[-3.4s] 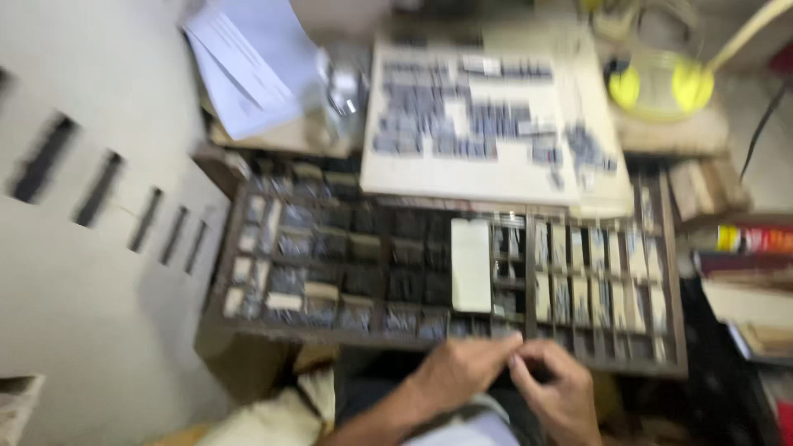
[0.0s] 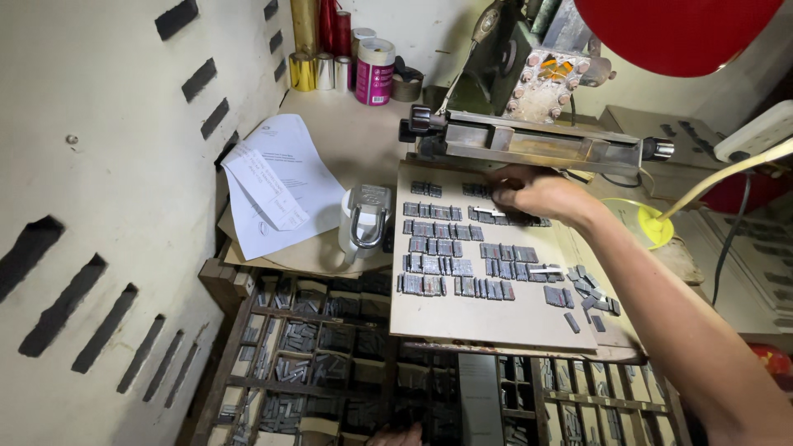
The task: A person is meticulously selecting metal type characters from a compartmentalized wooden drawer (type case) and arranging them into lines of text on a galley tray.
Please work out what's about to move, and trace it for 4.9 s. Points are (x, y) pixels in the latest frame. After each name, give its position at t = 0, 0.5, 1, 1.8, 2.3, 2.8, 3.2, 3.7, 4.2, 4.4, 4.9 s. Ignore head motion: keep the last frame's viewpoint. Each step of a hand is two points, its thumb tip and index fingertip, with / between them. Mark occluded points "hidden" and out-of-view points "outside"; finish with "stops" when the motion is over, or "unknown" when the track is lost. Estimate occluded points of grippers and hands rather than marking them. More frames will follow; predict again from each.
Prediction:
right hand: (508, 199)/(512, 189) (506, 199)/(505, 188) (530, 194)/(519, 185) (600, 300)/(576, 272) (604, 321)/(579, 281) (604, 312)/(581, 292) (610, 305)/(582, 285) (611, 298)/(584, 277) (590, 323)/(577, 291) (594, 306)/(575, 278) (544, 213)/(533, 201)

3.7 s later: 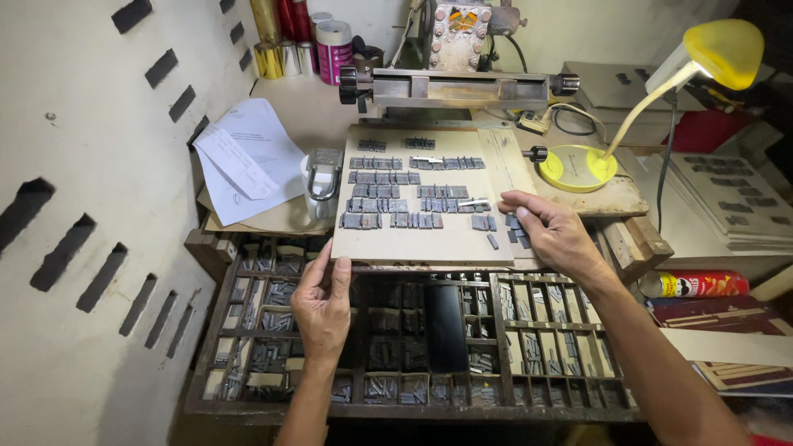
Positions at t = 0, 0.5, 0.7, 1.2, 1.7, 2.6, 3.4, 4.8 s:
short line of metal type: (372, 145) (372, 145) (372, 145) (372, 145) hidden hidden hidden (363, 127)
left hand: (346, 262)/(334, 241) (341, 262)/(328, 240) (337, 262)/(325, 240) (337, 164)/(362, 154) (379, 152)/(386, 153) (392, 158)/(393, 156) (391, 149)/(395, 148) (339, 147)/(351, 146)
right hand: (524, 211)/(501, 197) (507, 235)/(494, 209) (509, 220)/(493, 199) (471, 150)/(462, 142) (442, 138)/(431, 137) (435, 136)/(428, 130) (431, 144)/(435, 136) (392, 140)/(377, 124)

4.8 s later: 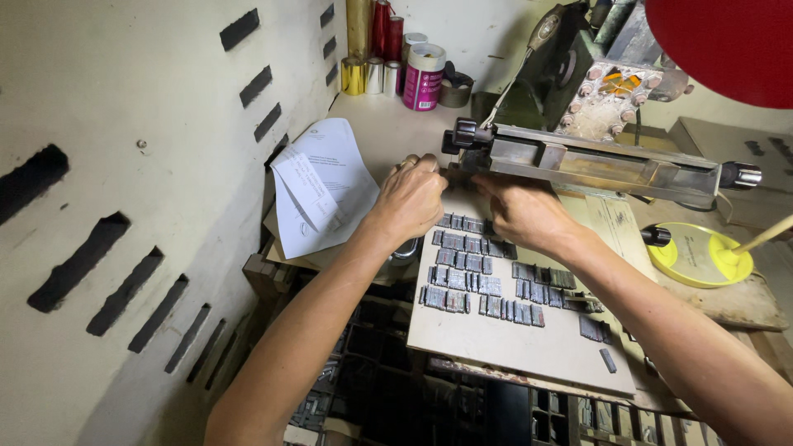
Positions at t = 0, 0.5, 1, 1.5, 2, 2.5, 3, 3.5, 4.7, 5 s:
long line of metal type with shiny spacer: (544, 237) (544, 237) (544, 237) (544, 237) (544, 237) (544, 237) (555, 237) (553, 230) (555, 215) (557, 213)
left hand: (426, 197)/(439, 195) (424, 195)/(436, 194) (477, 209)/(473, 213) (487, 205)/(487, 201) (495, 208)/(499, 211) (512, 237)/(527, 218) (517, 238)/(531, 215) (519, 229)/(526, 206) (525, 218)/(519, 194) (519, 216)/(511, 196)
right hand: (495, 203)/(477, 179) (501, 209)/(483, 184) (560, 225)/(554, 204) (532, 204)/(550, 207) (599, 225)/(595, 225) (601, 256)/(588, 217) (592, 257)/(586, 226) (582, 241)/(576, 224) (567, 222)/(563, 209) (568, 220)/(564, 205)

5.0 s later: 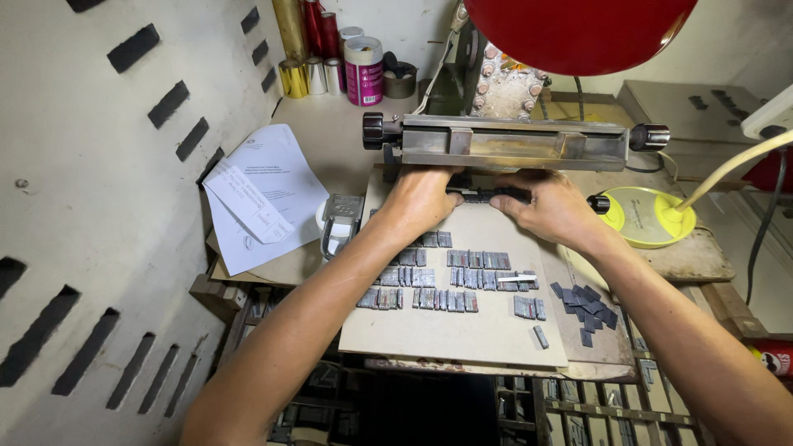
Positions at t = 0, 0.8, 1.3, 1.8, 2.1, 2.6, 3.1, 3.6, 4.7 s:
medium line of metal type: hidden hidden (395, 219) (392, 216) (394, 204) (394, 191) stops
long line of metal type: (424, 239) (424, 239) (424, 239) (424, 239) (424, 239) (424, 239) (424, 239) (424, 239) (411, 218)
left hand: (454, 203)/(446, 183) (429, 193)/(437, 184) (338, 224)/(359, 222) (346, 229)/(370, 228) (349, 225)/(369, 220) (351, 215)/(368, 208) (354, 211)/(372, 203) (334, 233)/(359, 229) (342, 245)/(367, 224)
right hand: (499, 202)/(496, 186) (518, 205)/(515, 182) (449, 223)/(429, 210) (438, 226)/(415, 205) (442, 226)/(419, 191) (434, 215)/(415, 188) (431, 210)/(410, 189) (485, 244)/(467, 232) (467, 236)/(444, 210)

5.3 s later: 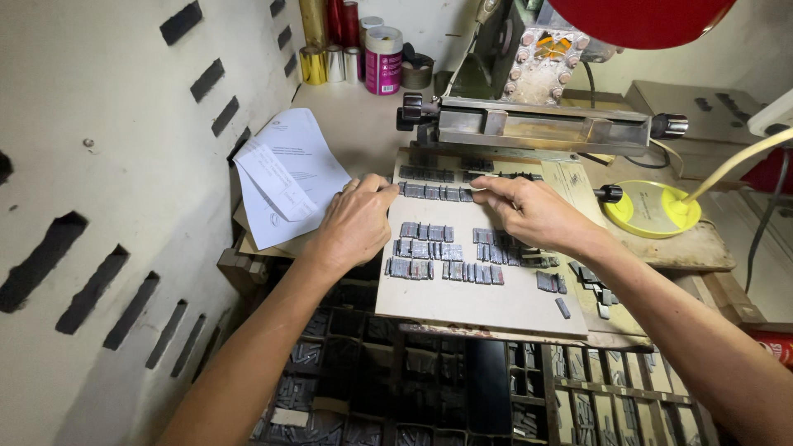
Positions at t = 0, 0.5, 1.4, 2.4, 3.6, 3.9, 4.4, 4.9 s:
medium line of metal type: (499, 239) (499, 239) (499, 239) (504, 238) (517, 209) (517, 202) stops
left hand: (376, 215)/(399, 195) (367, 215)/(397, 191) (364, 216)/(393, 188) (458, 235)/(460, 251) (475, 230)/(471, 226) (477, 222)/(473, 219) (455, 187)/(463, 204) (378, 204)/(391, 199)
right hand: (496, 199)/(470, 180) (548, 220)/(520, 200) (554, 213)/(533, 209) (551, 246)/(538, 227) (567, 221)/(544, 203) (569, 215)/(543, 198) (574, 218)/(551, 194) (484, 210)/(465, 189)

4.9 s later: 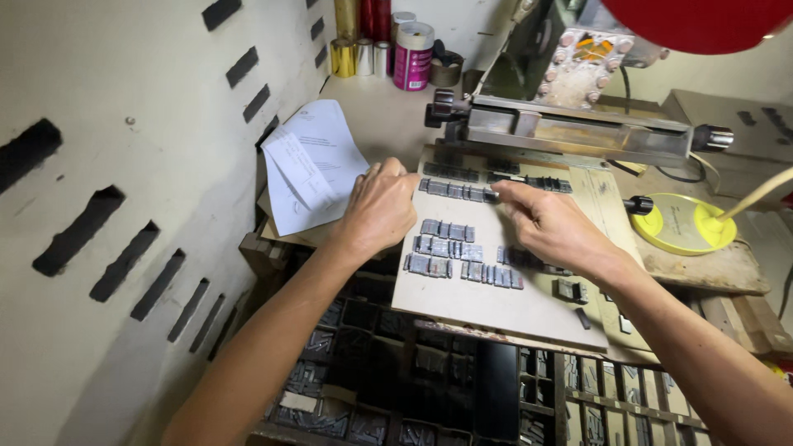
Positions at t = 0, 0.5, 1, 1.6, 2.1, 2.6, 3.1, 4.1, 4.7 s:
long line of metal type: (457, 191) (453, 191) (468, 205) (518, 226) (530, 233) (531, 238) stops
medium line of metal type: (542, 204) (542, 204) (542, 204) (542, 204) (542, 204) (542, 204) (542, 204) (543, 205) (495, 204)
left hand: (400, 199)/(413, 195) (399, 198)/(419, 190) (410, 199)/(429, 202) (443, 217)/(474, 222) (455, 230)/(482, 236) (459, 234)/(485, 239) (461, 237)/(480, 243) (460, 207)/(479, 221) (444, 210)/(461, 212)
right hand: (510, 212)/(490, 189) (506, 203)/(490, 187) (527, 218)/(502, 202) (578, 235)/(555, 221) (600, 242)/(573, 228) (599, 240)/(572, 235) (602, 246)/(577, 230) (590, 213)/(570, 201) (537, 212)/(517, 196)

